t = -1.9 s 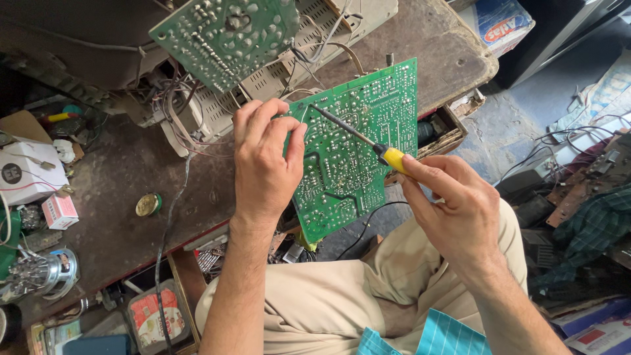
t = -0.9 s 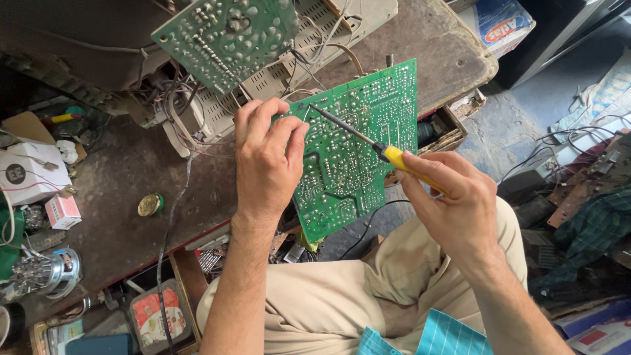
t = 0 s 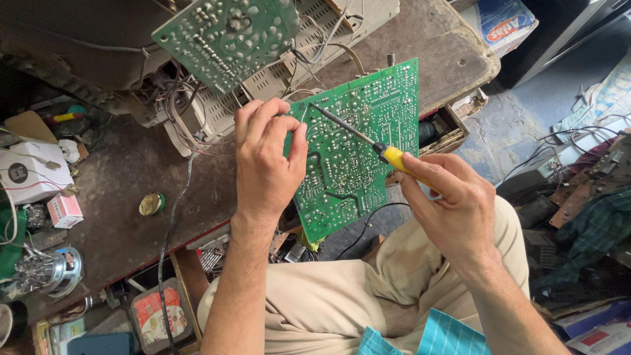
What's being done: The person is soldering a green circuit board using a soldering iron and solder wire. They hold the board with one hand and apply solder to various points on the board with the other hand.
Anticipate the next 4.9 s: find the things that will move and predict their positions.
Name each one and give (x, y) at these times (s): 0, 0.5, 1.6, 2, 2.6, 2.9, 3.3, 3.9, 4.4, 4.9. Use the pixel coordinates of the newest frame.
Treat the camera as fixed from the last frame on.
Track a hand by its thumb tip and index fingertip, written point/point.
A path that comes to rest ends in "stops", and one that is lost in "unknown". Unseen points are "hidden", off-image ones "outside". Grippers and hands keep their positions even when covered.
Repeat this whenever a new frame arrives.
yellow-handled soldering iron: (388, 154) (386, 155) (388, 192) (398, 184) (393, 182) (401, 171) (387, 166) (401, 137) (427, 122) (436, 117)
large green circuit board: (352, 143) (352, 143) (352, 143) (352, 143) (352, 143) (352, 143) (352, 143) (338, 141) (334, 148) (340, 145)
coil of solder wire: (302, 119) (302, 120) (335, 262) (349, 275) (359, 238) (334, 238) (320, 227) (260, 206) (233, 187) (237, 180)
left hand: (300, 127)/(295, 126) (300, 127)/(295, 127) (363, 245)/(357, 247) (310, 240)/(362, 245) (370, 257)/(383, 262) (360, 232)/(361, 232) (345, 219)/(339, 216) (280, 187)/(272, 185) (257, 164)/(250, 160) (263, 159)/(254, 155)
right hand: (405, 177)/(404, 154) (400, 177)/(401, 156) (372, 232)/(379, 203) (374, 225)/(382, 196) (373, 225)/(380, 192) (378, 214)/(386, 181) (365, 205)/(376, 175) (392, 155)/(396, 150) (418, 143)/(410, 139) (425, 135)/(420, 129)

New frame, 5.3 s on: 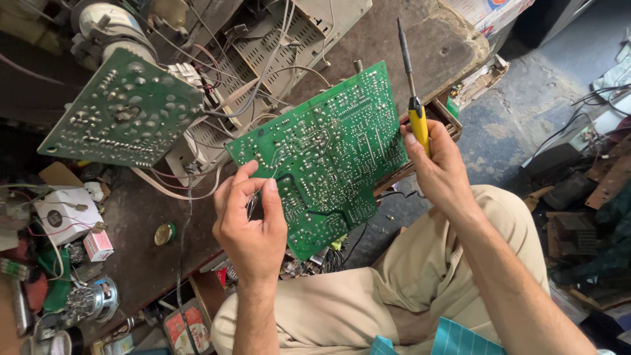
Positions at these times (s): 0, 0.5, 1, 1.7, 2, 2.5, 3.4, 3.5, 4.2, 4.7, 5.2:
yellow-handled soldering iron: (416, 114) (416, 110) (418, 111) (421, 136) (426, 110) (425, 109) (396, 193) (396, 194) (399, 161) (409, 153) (407, 157)
large green circuit board: (320, 156) (326, 160) (325, 161) (320, 157) (301, 158) (300, 138) (306, 138) stops
coil of solder wire: (254, 203) (273, 183) (269, 168) (252, 186) (230, 146) (224, 151) (243, 166) (239, 179) (335, 241) (354, 224) (362, 215)
left hand: (272, 182)/(264, 183) (288, 164)/(280, 165) (280, 160)/(272, 158) (269, 168)/(260, 167) (232, 144)/(223, 135) (242, 138)/(232, 138) (258, 147)/(248, 148) (251, 160)/(241, 162) (359, 223)/(355, 220) (363, 219)/(359, 216) (364, 219)/(356, 215)
right hand: (409, 137)/(407, 131) (409, 132)/(409, 123) (410, 132)/(409, 125) (415, 158)/(411, 150) (420, 134)/(411, 134) (414, 131)/(409, 121) (386, 211)/(381, 200) (386, 209)/(382, 199) (371, 202)/(385, 176) (380, 199)/(394, 169) (380, 201)/(393, 173)

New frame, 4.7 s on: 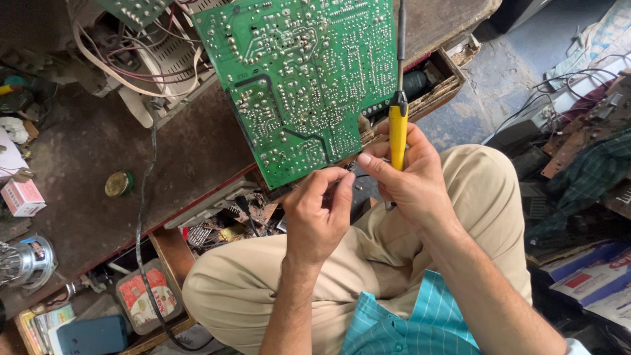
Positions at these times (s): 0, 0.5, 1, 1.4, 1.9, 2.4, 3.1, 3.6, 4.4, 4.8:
yellow-handled soldering iron: (398, 112) (395, 117) (401, 122) (405, 127) (391, 138) (388, 141) (400, 122) (382, 127) (378, 126) (375, 125)
coil of solder wire: (337, 182) (345, 174) (349, 178) (286, 189) (252, 114) (257, 116) (264, 99) (285, 88) (291, 77) (291, 75)
left hand: (348, 177)/(345, 174) (349, 178)/(341, 173) (350, 182)/(344, 178) (306, 160)/(299, 160) (271, 99)/(261, 99) (272, 104)/(259, 103) (280, 85)/(270, 85) (289, 90)/(273, 92) (293, 84)/(279, 88) (293, 84)/(278, 87)
right hand: (366, 158)/(380, 129) (365, 161)/(378, 134) (370, 162)/(384, 137) (384, 157)/(394, 133) (391, 163)/(402, 139) (390, 166)/(401, 142) (405, 143)/(412, 119) (390, 148)/(396, 126) (389, 143)/(393, 121) (384, 143)/(388, 122)

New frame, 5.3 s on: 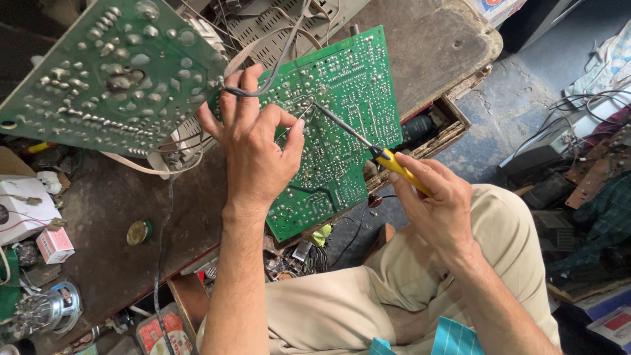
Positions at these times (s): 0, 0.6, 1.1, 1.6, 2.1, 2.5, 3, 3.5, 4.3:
yellow-handled soldering iron: (385, 158) (384, 158) (383, 158) (386, 157) (381, 157) (408, 150) (383, 164) (381, 163) (375, 169)
right hand: (395, 177)/(398, 155) (395, 178)/(396, 156) (395, 175)/(397, 153) (396, 174)/(401, 153) (393, 175)/(396, 154) (417, 169)/(423, 149) (393, 182)/(398, 160) (391, 182)/(394, 161) (382, 190)/(387, 167)

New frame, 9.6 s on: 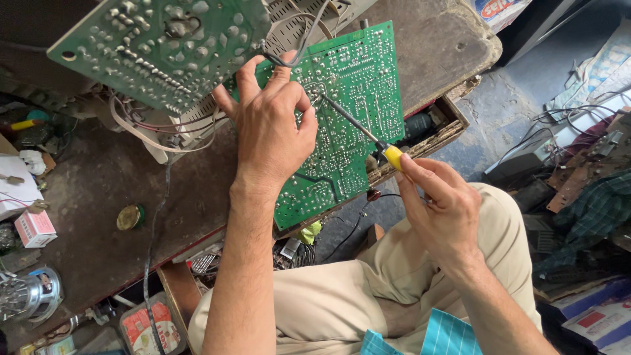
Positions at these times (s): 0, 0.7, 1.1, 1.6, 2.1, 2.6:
yellow-handled soldering iron: (388, 152) (396, 151) (386, 155) (382, 157) (409, 145) (417, 114)
coil of solder wire: (314, 105) (313, 103) (312, 104) (311, 105) (319, 88) (315, 87)
left hand: (305, 108)/(299, 116) (304, 109)/(298, 117) (306, 111)/(300, 117) (304, 111)/(298, 117) (317, 89)/(310, 87) (312, 92)/(305, 87)
right hand: (402, 174)/(402, 155) (409, 171)/(412, 151) (399, 174)/(400, 154) (397, 175)/(399, 157) (414, 170)/(423, 147) (426, 127)/(438, 109)

